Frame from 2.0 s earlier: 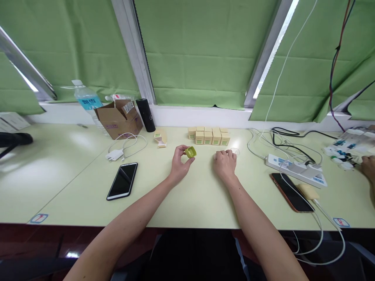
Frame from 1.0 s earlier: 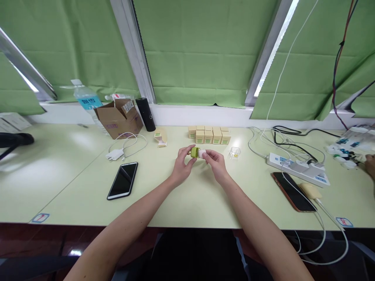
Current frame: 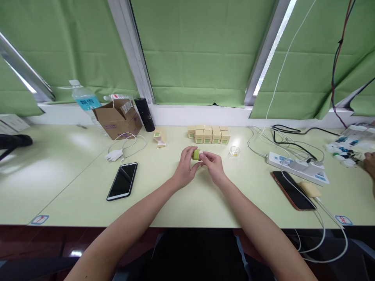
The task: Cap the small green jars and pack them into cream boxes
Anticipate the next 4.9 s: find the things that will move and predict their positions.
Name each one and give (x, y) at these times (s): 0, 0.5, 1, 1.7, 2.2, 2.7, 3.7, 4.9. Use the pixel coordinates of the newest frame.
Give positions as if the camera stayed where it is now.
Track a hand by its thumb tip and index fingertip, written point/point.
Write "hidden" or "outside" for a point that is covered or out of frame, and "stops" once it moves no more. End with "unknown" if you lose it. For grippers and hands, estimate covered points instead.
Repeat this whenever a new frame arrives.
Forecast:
green jar cap: (196, 155) (191, 152) (193, 155) (194, 153) (193, 155) (193, 155) (190, 149) (192, 150)
small white jar insert: (201, 155) (195, 154) (196, 157) (196, 157) (195, 157) (196, 157) (194, 149) (196, 151)
clear jar base: (234, 151) (234, 151) (234, 151) (234, 151) (234, 151) (234, 151) (234, 151) (204, 154)
left hand: (199, 162)/(198, 148) (197, 156)/(195, 145) (198, 158)/(202, 152) (199, 156)/(200, 151) (199, 158)/(202, 154) (199, 158)/(201, 154) (192, 155)/(189, 146) (195, 157)/(191, 146)
right hand: (199, 153)/(197, 155) (197, 160)/(198, 149) (199, 160)/(193, 154) (199, 160)/(193, 153) (198, 161)/(192, 153) (199, 161)/(195, 151) (216, 150)/(222, 140) (199, 159)/(203, 151)

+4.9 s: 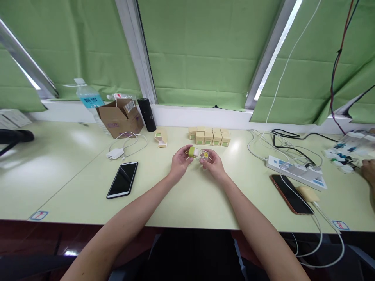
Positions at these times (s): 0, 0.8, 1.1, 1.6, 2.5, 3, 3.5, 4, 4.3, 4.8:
green jar cap: (192, 151) (197, 155) (198, 155) (198, 154) (203, 151) (201, 154) (199, 153) (202, 154) (202, 157) (204, 159)
left hand: (195, 158)/(192, 147) (197, 160)/(196, 148) (198, 161)/(195, 148) (197, 158)/(195, 149) (197, 159)/(193, 152) (200, 162)/(197, 152) (198, 158)/(197, 150) (187, 155)/(185, 145) (170, 146)/(169, 142) (175, 146)/(174, 141)
right hand: (199, 160)/(203, 152) (197, 162)/(202, 154) (197, 162)/(202, 154) (198, 162)/(202, 154) (205, 157)/(206, 154) (199, 159)/(203, 151) (201, 159)/(202, 150) (201, 160)/(205, 153) (204, 164)/(204, 156) (210, 160)/(209, 148)

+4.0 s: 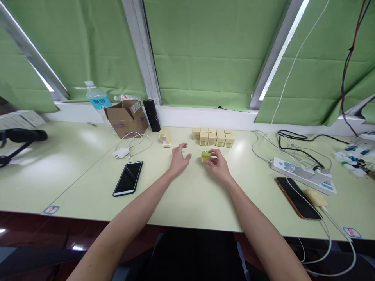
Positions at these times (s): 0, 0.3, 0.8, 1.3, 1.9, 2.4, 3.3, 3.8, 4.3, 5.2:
open cream box: (165, 137) (165, 137) (169, 135) (213, 145) (207, 147) (204, 149) stops
left hand: (190, 155)/(188, 145) (174, 147)/(172, 142) (178, 146)/(178, 141) (202, 168)/(210, 156) (199, 152)/(193, 144) (197, 155)/(192, 149) (199, 162)/(200, 147) (198, 157)/(199, 148) (198, 161)/(199, 147) (202, 171)/(199, 144)
right hand: (204, 160)/(208, 154) (207, 164)/(207, 157) (213, 161)/(212, 149) (210, 152)/(212, 140) (206, 158)/(206, 154) (203, 162)/(203, 151) (207, 160)/(204, 148) (203, 159)/(202, 149) (204, 157)/(203, 148) (205, 157)/(204, 146)

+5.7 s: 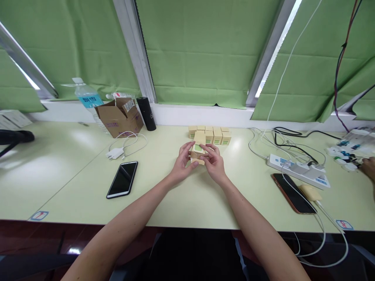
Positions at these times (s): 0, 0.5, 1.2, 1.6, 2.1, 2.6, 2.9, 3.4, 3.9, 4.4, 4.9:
green jar cap: hidden hidden hidden hidden hidden hidden hidden (204, 156) (203, 155) (215, 145) (204, 152)
clear jar base: hidden hidden hidden hidden hidden hidden hidden (203, 160) (202, 159) (210, 146) (201, 157)
open cream box: (199, 148) (196, 148) (197, 148) (197, 147) (197, 147) (196, 145) (192, 143) (187, 154) (187, 154) (194, 156) (200, 162)
left hand: (198, 162)/(195, 143) (195, 156)/(193, 145) (195, 158)/(193, 146) (195, 157)/(194, 148) (195, 156)/(193, 149) (198, 160)/(191, 145) (194, 156)/(182, 143) (183, 159)/(183, 143) (189, 156)/(180, 143) (191, 160)/(193, 154) (198, 165)/(196, 161)
right hand: (201, 156)/(199, 146) (200, 159)/(198, 147) (198, 160)/(198, 147) (200, 157)/(198, 148) (199, 157)/(197, 148) (197, 162)/(195, 148) (196, 168)/(189, 154) (204, 161)/(207, 148) (203, 161)/(204, 153) (212, 151)/(216, 143) (202, 159)/(202, 147)

